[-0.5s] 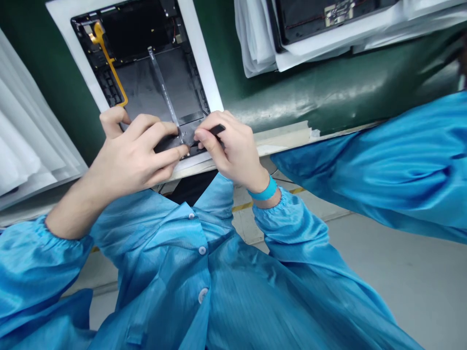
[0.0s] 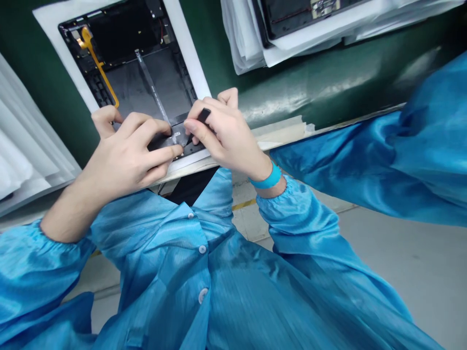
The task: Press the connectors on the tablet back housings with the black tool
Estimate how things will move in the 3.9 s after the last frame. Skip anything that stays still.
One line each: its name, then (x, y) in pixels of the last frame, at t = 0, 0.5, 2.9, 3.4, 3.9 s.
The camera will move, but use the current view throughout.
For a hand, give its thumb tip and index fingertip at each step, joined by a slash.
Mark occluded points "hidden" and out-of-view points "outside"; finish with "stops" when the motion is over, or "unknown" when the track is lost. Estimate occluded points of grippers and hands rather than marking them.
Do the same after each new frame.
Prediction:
black pointed tool: (198, 123) (217, 103) hidden hidden hidden
black tablet back housing on white sheet: (133, 80) (137, 80) hidden outside outside
right hand: (183, 118)/(189, 136) (201, 98)/(199, 122) unknown

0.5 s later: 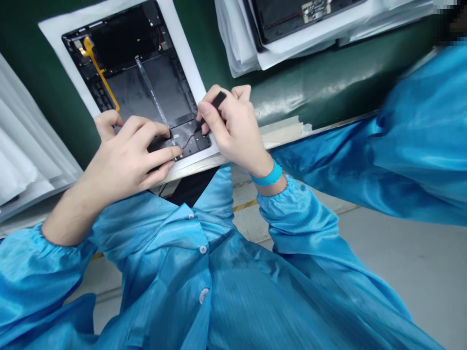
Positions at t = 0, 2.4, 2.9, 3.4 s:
black pointed tool: (213, 106) hidden outside hidden
black tablet back housing on white sheet: (136, 86) hidden outside outside

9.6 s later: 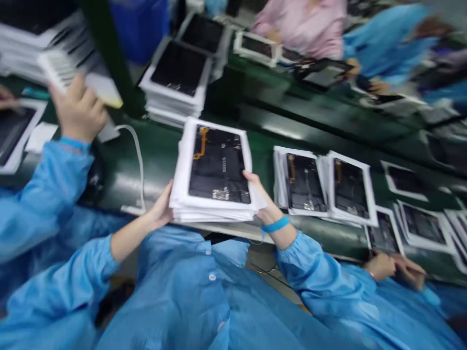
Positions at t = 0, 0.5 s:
black tablet back housing on white sheet: (219, 164) (209, 160)
stack of tablet housings with white sheets: (216, 182) (206, 179)
left hand: (180, 165)/(197, 182) (61, 66)/(76, 89)

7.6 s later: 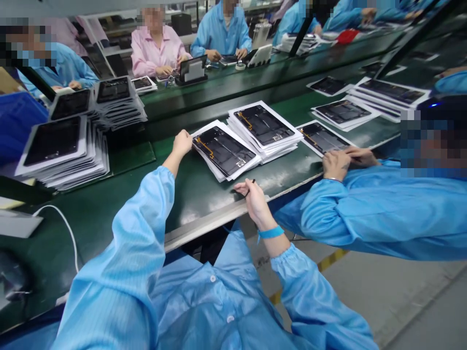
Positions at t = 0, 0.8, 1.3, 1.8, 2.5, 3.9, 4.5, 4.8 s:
black pointed tool: (247, 188) (261, 169) (266, 169) (192, 249) (195, 209) (180, 213) (183, 215) (184, 222)
black tablet back housing on white sheet: (223, 150) (221, 156) (220, 158) (157, 227) (158, 221) (154, 216) stops
left hand: (194, 130)/(190, 131) (195, 140)/(198, 144) (192, 148)/(195, 151) unknown
right hand: (243, 177)/(240, 186) (245, 160)/(261, 168) (246, 162)/(263, 172) (179, 245)/(184, 246) (194, 202)/(202, 216) (173, 213)/(181, 220) (176, 213)/(180, 223) (177, 222)/(180, 230)

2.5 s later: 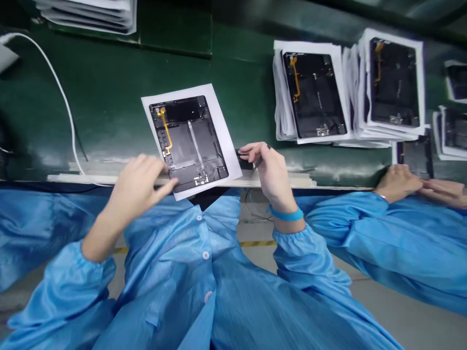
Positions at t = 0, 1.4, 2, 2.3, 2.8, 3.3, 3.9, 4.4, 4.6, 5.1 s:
black pointed tool: (252, 151) (230, 147) (231, 151) (226, 161) (223, 164) (224, 163) (222, 165) stops
black tablet back housing on white sheet: (190, 143) (185, 135) (187, 131) (188, 131) (185, 130) (183, 130) (182, 128) (184, 127) stops
left hand: (175, 174)/(166, 171) (201, 180)/(199, 173) (202, 169)/(196, 176) (203, 171)/(200, 172) (201, 172)/(198, 172) (189, 182)/(199, 180) (192, 182)/(195, 179) (191, 181)/(191, 183) (190, 182)/(193, 179) (189, 182)/(197, 179)
right hand: (264, 140)/(251, 164) (225, 142)/(220, 156) (226, 144)/(218, 159) (221, 156)/(214, 167) (217, 162)/(211, 170) (218, 161)/(211, 170) (216, 164)/(209, 171) (214, 165)/(207, 171) stops

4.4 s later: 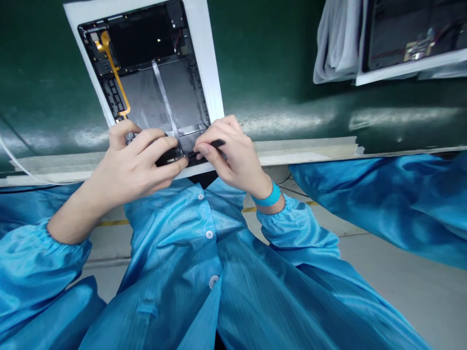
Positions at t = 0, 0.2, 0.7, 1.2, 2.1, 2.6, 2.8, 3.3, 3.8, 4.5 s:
black pointed tool: (212, 145) (211, 144) (210, 145) (208, 144) (222, 129) (218, 140) (216, 143) (213, 142) (213, 139) (212, 143)
left hand: (175, 168)/(177, 169) (174, 169)/(180, 164) (173, 169)/(183, 165) (174, 169)/(181, 163) (172, 164)/(189, 157) (174, 167)/(188, 158) stops
right hand: (198, 148)/(193, 154) (197, 148)/(192, 153) (197, 146)/(191, 152) (195, 145)/(190, 149) (205, 132)/(204, 138) (208, 139)/(202, 151) (205, 143)/(200, 152) (202, 142)/(198, 150) (200, 139)/(197, 149) (200, 143)/(196, 151)

